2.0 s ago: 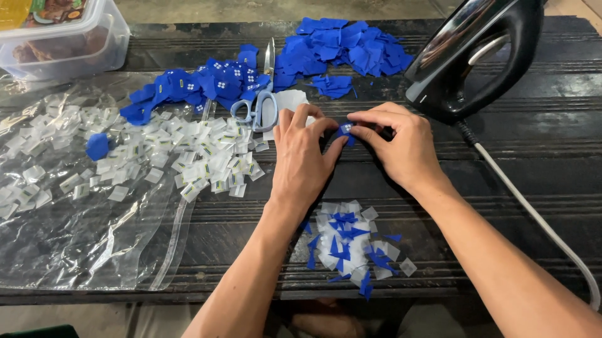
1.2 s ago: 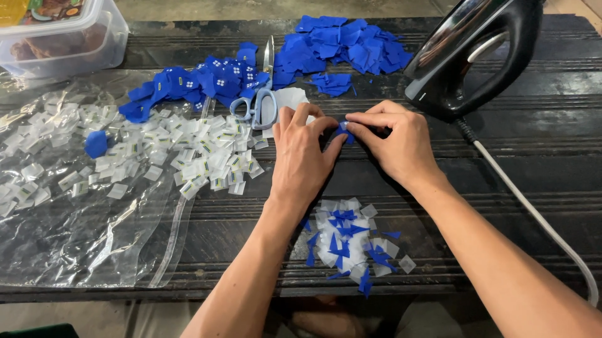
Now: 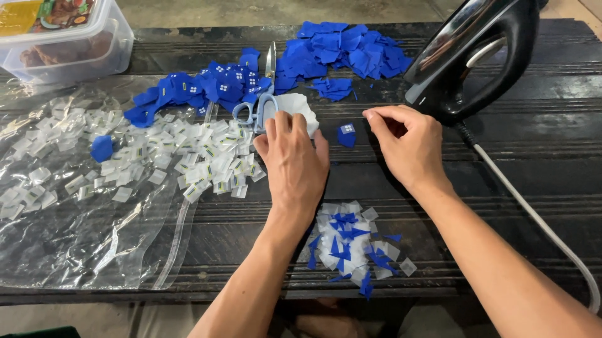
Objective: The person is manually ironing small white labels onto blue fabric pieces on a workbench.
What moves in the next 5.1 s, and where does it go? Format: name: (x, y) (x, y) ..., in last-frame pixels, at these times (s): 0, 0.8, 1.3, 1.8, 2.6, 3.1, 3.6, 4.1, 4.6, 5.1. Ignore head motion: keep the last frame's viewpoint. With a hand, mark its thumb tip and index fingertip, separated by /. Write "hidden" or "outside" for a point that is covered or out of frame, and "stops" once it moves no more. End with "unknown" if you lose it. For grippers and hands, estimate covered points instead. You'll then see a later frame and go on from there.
black clothes iron: (473, 60) (473, 60) (473, 60) (473, 60) (473, 60) (468, 39) (442, 82) (454, 118) (449, 120) (448, 121)
white pressing sheet: (293, 110) (342, 113) (348, 129) (345, 128) (354, 116) stops
left hand: (315, 138)/(304, 132) (368, 140)/(360, 127) (356, 148)/(330, 128) (348, 145)/(330, 126) (349, 141)/(332, 124) (354, 146)/(333, 122) stops
right hand: (369, 114)/(365, 116) (373, 102)/(354, 110) (368, 113)/(367, 123) (359, 129)/(364, 122) (460, 76)/(490, 93) (516, 16)/(500, 58) (435, 19)/(477, 39) (411, 83)/(457, 84) (409, 99)/(450, 99) (411, 100)/(451, 97)

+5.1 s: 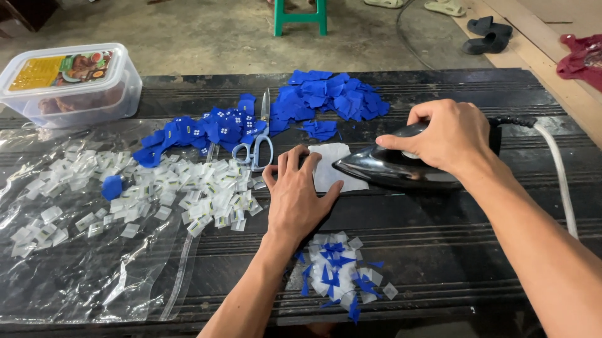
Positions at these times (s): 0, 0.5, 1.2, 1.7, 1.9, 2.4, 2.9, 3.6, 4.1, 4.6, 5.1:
black clothes iron: (417, 161) (413, 160) (412, 161) (423, 122) (421, 94) (420, 97) (419, 106) stops
white pressing sheet: (330, 167) (330, 167) (330, 167) (330, 167) (330, 167) (330, 167) (330, 167) (333, 166) (330, 162) (310, 146) (313, 159)
left hand: (340, 185)/(318, 160) (340, 185)/(319, 160) (340, 186)/(319, 160) (341, 185)/(320, 162) (340, 185)/(320, 163) (340, 184)/(320, 162) (343, 182)/(322, 155) (337, 178)/(331, 179) (326, 167)/(321, 170) (300, 157)/(298, 157) (311, 182)/(310, 157)
right hand: (384, 146)/(417, 143) (380, 144)/(413, 144) (378, 147)/(412, 145) (417, 82)/(439, 96) (452, 59)/(461, 94) (463, 85)/(448, 108) (454, 118)/(465, 125) (366, 160)/(374, 167) (342, 175)/(337, 166) (339, 180)/(339, 180) (339, 179)/(340, 179)

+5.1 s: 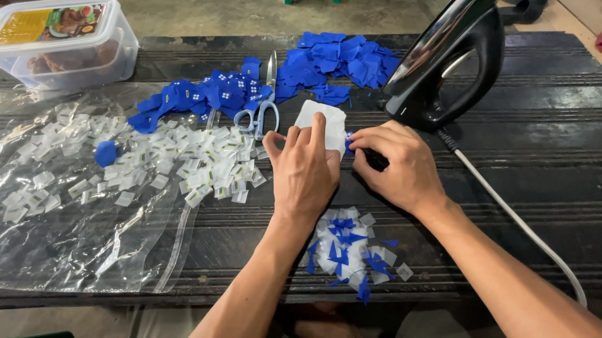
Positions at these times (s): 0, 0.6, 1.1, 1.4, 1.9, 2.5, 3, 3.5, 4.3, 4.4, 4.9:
white pressing sheet: (325, 122) (308, 120) (302, 119) (301, 120) (299, 122) (291, 121) stops
small blue fabric piece: (349, 143) (349, 143) (349, 143) (349, 143) (349, 143) (348, 142) (350, 143) (354, 138) (351, 127) stops
left hand: (321, 151)/(321, 122) (314, 146)/(310, 139) (313, 147)/(307, 149) (312, 147)/(305, 150) (311, 149)/(303, 154) (345, 154)/(338, 133) (346, 147)/(342, 140) (348, 143)/(352, 130) (344, 139)/(339, 116) stops
right hand: (352, 149)/(353, 149) (353, 147)/(353, 148) (354, 148)/(353, 150) (354, 148)/(353, 150) (355, 148)/(354, 151) (350, 146)/(355, 134) (346, 147)/(352, 135) (352, 146)/(354, 128) (346, 137)/(351, 126) (345, 138)/(351, 128) (349, 133)/(352, 124)

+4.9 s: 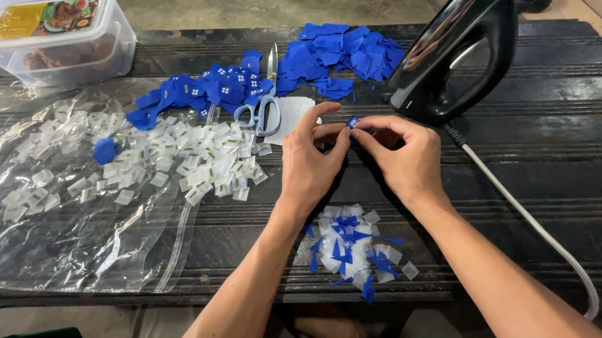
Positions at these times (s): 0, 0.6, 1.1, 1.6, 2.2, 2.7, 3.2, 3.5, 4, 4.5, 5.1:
small blue fabric piece: (353, 123) (351, 133) (343, 125) (343, 127) (341, 126) (341, 125) (299, 98) (239, 71) (233, 78) stops
small translucent white label: (353, 121) (352, 124) (359, 127) (360, 214) (353, 207) hidden hidden hidden hidden hidden hidden
left hand: (347, 134)/(340, 108) (342, 135)/(341, 105) (332, 127)/(331, 107) (330, 127)/(330, 109) (329, 127)/(330, 112) (334, 124)/(336, 115) (292, 92)/(296, 84) (230, 67)/(236, 60) (301, 78)/(308, 66) (349, 99)/(349, 89) (345, 88)/(341, 72)
right hand: (352, 127)/(355, 118) (353, 126)/(355, 121) (366, 123)/(363, 120) (363, 218)/(362, 215) (355, 208)/(351, 195) (346, 132)/(351, 111) (357, 121)/(357, 119) (359, 124)/(354, 120) (360, 129)/(353, 124) (364, 130)/(357, 127) (362, 133)/(356, 128)

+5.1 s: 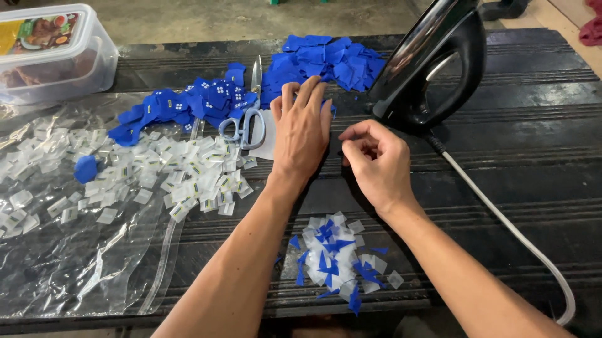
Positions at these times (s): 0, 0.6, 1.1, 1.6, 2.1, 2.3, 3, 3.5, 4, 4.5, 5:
small blue fabric piece: hidden (304, 97) (300, 64) (342, 134) (330, 147) stops
left hand: (328, 102)/(323, 87) (304, 98)/(308, 89) (303, 72)/(296, 67) (326, 132)/(322, 115) (300, 118)/(287, 98) (293, 111)/(281, 98) (230, 90)/(227, 85) (229, 95)/(226, 94) (229, 98)/(225, 97) (222, 64)/(228, 64) (339, 214)/(349, 206)
right hand: (346, 146)/(339, 142) (347, 147)/(338, 142) (347, 144)/(339, 145) (348, 129)/(349, 130) (339, 141)/(342, 125) (331, 149)/(332, 138) (329, 149)/(332, 140) (330, 151)/(331, 141) (330, 151)/(330, 141) (328, 148)/(327, 144) (330, 149)/(334, 141)

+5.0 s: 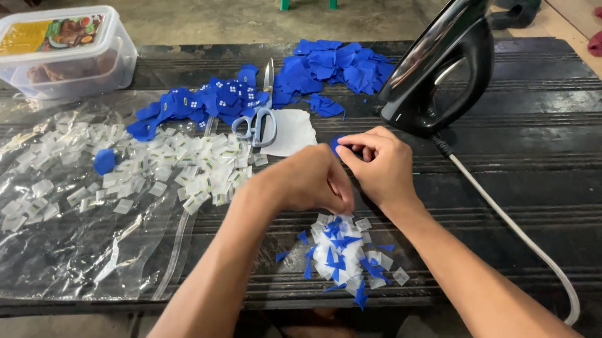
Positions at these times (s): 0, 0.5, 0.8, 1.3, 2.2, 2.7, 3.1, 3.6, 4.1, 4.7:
small translucent white label: hidden hidden hidden hidden hidden hidden hidden (223, 150) (219, 148) (350, 127)
left hand: (347, 211)/(357, 203) (338, 144)/(344, 134) (322, 138)/(325, 134) (301, 139)/(305, 138) (228, 140)/(212, 129) (220, 148)/(220, 143) (204, 135)/(210, 135) (228, 150)/(224, 144) (208, 146)/(212, 141) (345, 133)/(344, 128)
right hand: (339, 148)/(343, 141) (341, 148)/(343, 140) (352, 142)/(348, 134) (349, 142)/(348, 137) (352, 143)/(346, 142) (351, 143)/(347, 142) (351, 143)/(347, 142) (351, 143)/(347, 142) (351, 143)/(346, 142) (353, 130)/(348, 132)

